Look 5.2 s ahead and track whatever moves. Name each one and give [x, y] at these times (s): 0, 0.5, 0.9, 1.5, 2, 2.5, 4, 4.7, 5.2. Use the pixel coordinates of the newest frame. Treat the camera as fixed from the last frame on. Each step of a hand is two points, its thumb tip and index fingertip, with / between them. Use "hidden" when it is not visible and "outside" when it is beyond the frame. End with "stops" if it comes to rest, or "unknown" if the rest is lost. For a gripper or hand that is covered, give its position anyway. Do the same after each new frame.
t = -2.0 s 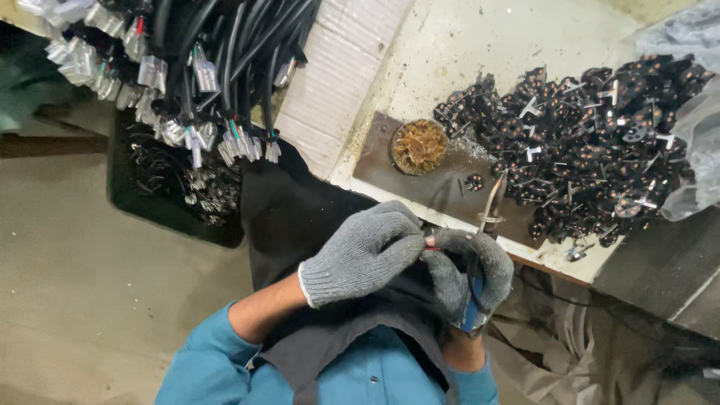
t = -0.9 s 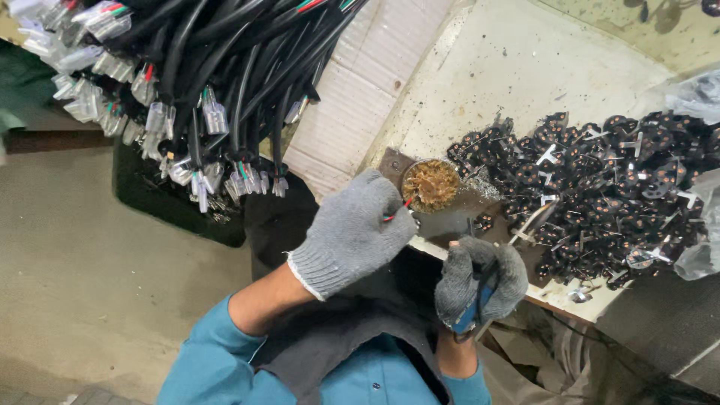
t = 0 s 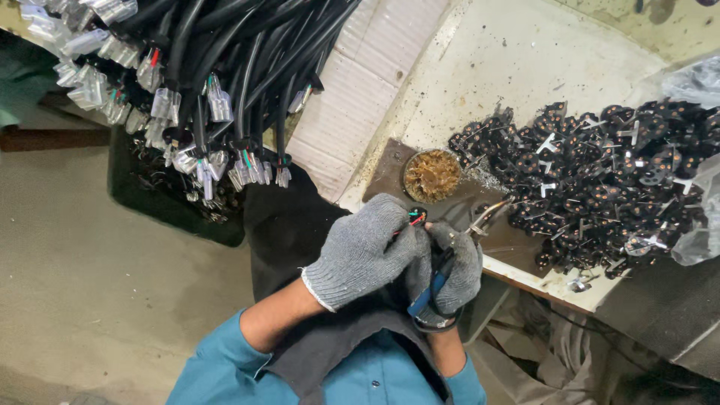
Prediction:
blue-handled soldering iron: [447, 264] [459, 269] [466, 291] [467, 291] [494, 285] [472, 291] [498, 274] [485, 288] [512, 227]
right hand: [422, 238]/[447, 230] [450, 250]/[461, 235] [452, 276]/[455, 257] [452, 268]/[449, 256] [481, 279]/[470, 259] [457, 276]/[458, 258] [463, 268]/[459, 253] [484, 245]/[477, 240] [504, 219]/[519, 203]

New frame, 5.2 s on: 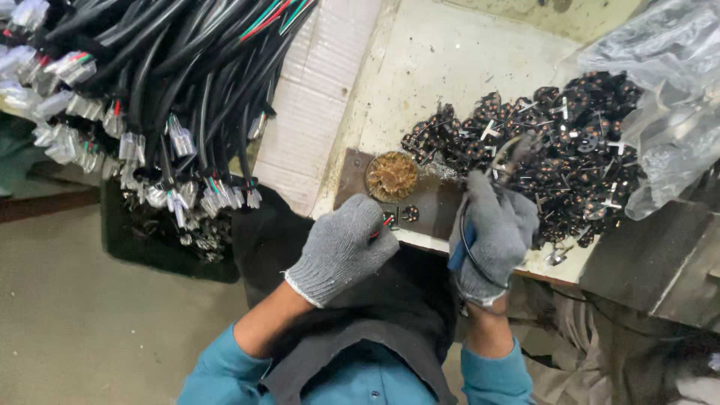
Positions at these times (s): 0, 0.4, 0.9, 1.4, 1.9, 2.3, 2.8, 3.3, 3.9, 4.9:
blue-handled soldering iron: [475, 214] [452, 247] [441, 242] [485, 256] [450, 221] [446, 243] [447, 249] [452, 233] [514, 261] [462, 247]
left hand: [389, 230]/[373, 225] [389, 234]/[373, 228] [390, 222]/[370, 214] [392, 217]/[374, 210] [391, 223]/[375, 213] [391, 218]/[371, 212] [353, 239]/[345, 214] outside [241, 74]/[234, 74] [224, 104]/[251, 101]
right hand: [467, 209]/[475, 191] [444, 228]/[451, 216] [435, 228]/[437, 208] [457, 230]/[491, 212] [444, 220]/[447, 188] [446, 233]/[445, 211] [445, 225]/[450, 212] [443, 220]/[445, 208] [469, 230]/[481, 209] [445, 225]/[458, 199]

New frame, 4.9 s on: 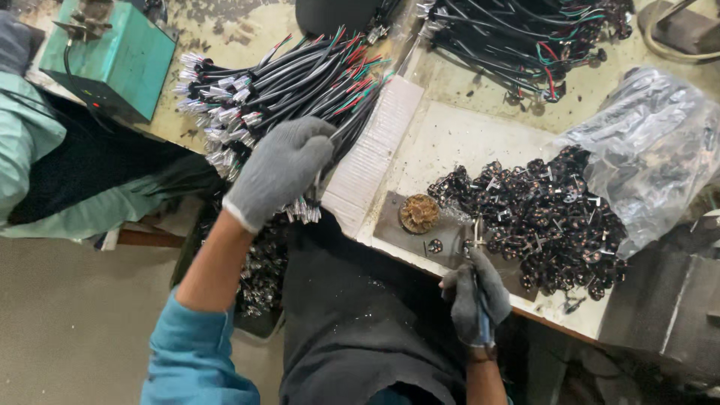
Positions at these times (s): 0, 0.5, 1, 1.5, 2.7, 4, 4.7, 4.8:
blue-handled soldering iron: [480, 290] [534, 320] [557, 317] [476, 307] [492, 309] [469, 306] [488, 316] [487, 321]
black cable with red and green wires: [335, 135] [407, 301] [420, 294] [420, 302] [434, 300] [400, 256] [418, 270] [419, 266]
small black contact disc: [434, 245] [434, 245] [434, 245] [434, 245] [434, 245] [436, 254] [424, 256] [424, 256]
left hand: [324, 151]/[337, 155] [401, 304]/[403, 310] [418, 289]/[422, 289] [419, 298]/[415, 291] [429, 294]/[429, 300] [410, 255]/[406, 257] [426, 272]/[418, 263] [426, 271]/[418, 262]
right hand: [466, 270]/[476, 248] [456, 297]/[474, 286] [517, 298]/[520, 278] [438, 305]/[473, 278] [453, 309]/[493, 285] [448, 282]/[455, 273] [474, 302]/[477, 297] [474, 306]/[474, 299]

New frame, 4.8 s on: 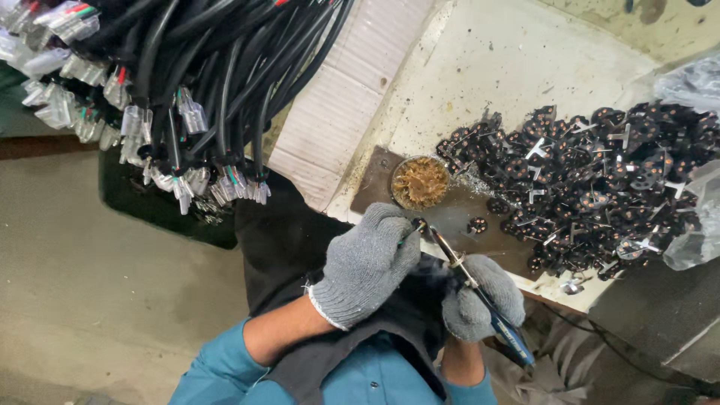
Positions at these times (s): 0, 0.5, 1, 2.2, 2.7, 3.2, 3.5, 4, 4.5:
blue-handled soldering iron: [480, 294] [456, 300] [461, 299] [453, 295] [478, 277] [504, 290] [507, 288] [477, 282] [428, 264]
right hand: [469, 282]/[466, 259] [444, 284]/[450, 272] [450, 279]/[450, 267] [442, 280]/[445, 266] [452, 268]/[446, 249] [484, 267]/[490, 246] [480, 270]/[493, 250] [477, 282]/[463, 257] [405, 260]/[424, 238]

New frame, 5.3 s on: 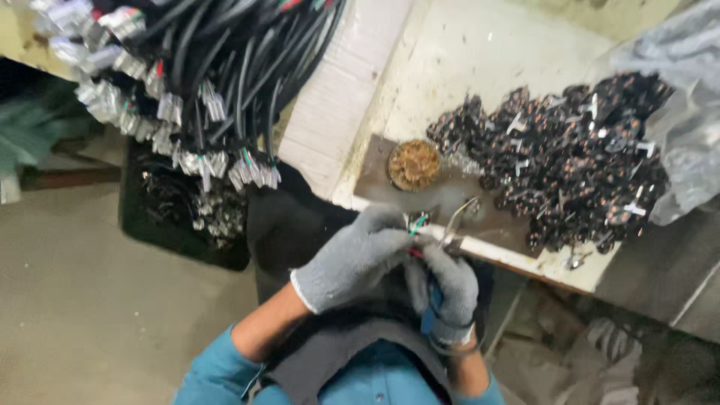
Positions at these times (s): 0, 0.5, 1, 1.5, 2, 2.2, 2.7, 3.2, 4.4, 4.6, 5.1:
blue-handled soldering iron: [439, 268] [456, 268] [473, 271] [505, 261] [471, 257] [470, 258] [443, 253] [435, 245] [470, 276] [460, 279] [456, 282]
black cable with red and green wires: [409, 240] [413, 244] [418, 244] [405, 236] [383, 196] [386, 207] [396, 208] [392, 211] [400, 213] stops
small black contact disc: [419, 219] [424, 225] [423, 225] [411, 229] [399, 220] [395, 216] [409, 211] stops
left hand: [408, 256]/[425, 234] [406, 254]/[407, 240] [413, 261]/[412, 243] [405, 239]/[399, 230] [395, 205]/[379, 204] [393, 217]/[381, 211] [394, 210]/[384, 207] [388, 207]/[381, 200] [412, 228]/[396, 215] [412, 221]/[396, 215] [413, 231]/[395, 218]
right hand: [426, 246]/[411, 237] [418, 260]/[429, 249] [428, 260]/[480, 231] [459, 235]/[516, 230] [439, 229]/[450, 226] [433, 233]/[445, 229] [406, 236]/[429, 223] [402, 222]/[422, 210] [453, 270]/[458, 246] [447, 265]/[450, 249] [440, 259]/[440, 250]

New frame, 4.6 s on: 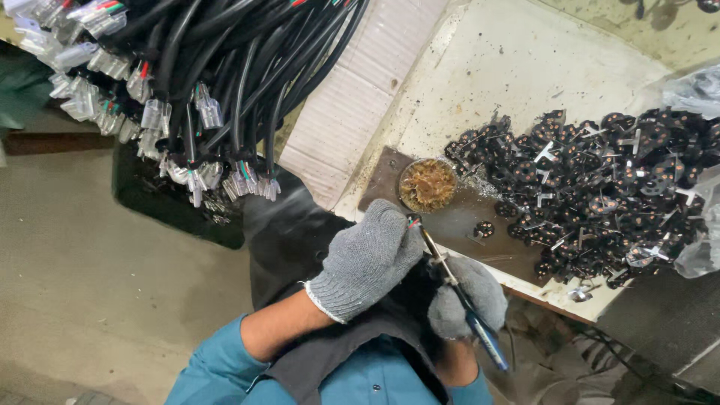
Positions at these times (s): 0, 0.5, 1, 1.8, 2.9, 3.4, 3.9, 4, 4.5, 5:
blue-handled soldering iron: [461, 296] [457, 300] [454, 297] [457, 300] [460, 283] [523, 281] [467, 253] [495, 281] [498, 297] [489, 278]
black cable with red and green wires: [408, 225] [407, 228] [410, 224] [410, 230] [410, 219] [411, 216] [399, 219] stops
small black contact disc: [484, 230] [484, 230] [484, 230] [484, 230] [484, 230] [484, 230] [459, 222] [453, 218] stops
small black contact disc: hidden hidden hidden hidden hidden hidden hidden hidden [488, 232] [464, 234]
left hand: [419, 235]/[402, 226] [418, 245]/[400, 230] [419, 239]/[405, 225] [420, 246]/[412, 228] [417, 228]/[404, 217] [418, 227]/[404, 215] [408, 228]/[395, 220] [400, 228]/[385, 221] [401, 231]/[386, 225] [400, 234]/[387, 223]
right hand: [449, 280]/[454, 263] [442, 275]/[444, 263] [440, 283]/[447, 265] [439, 284]/[449, 269] [442, 263]/[439, 246] [509, 263]/[545, 245] [452, 237]/[476, 229] [472, 235]/[503, 225] [476, 258]/[502, 252] [472, 243]/[493, 237]

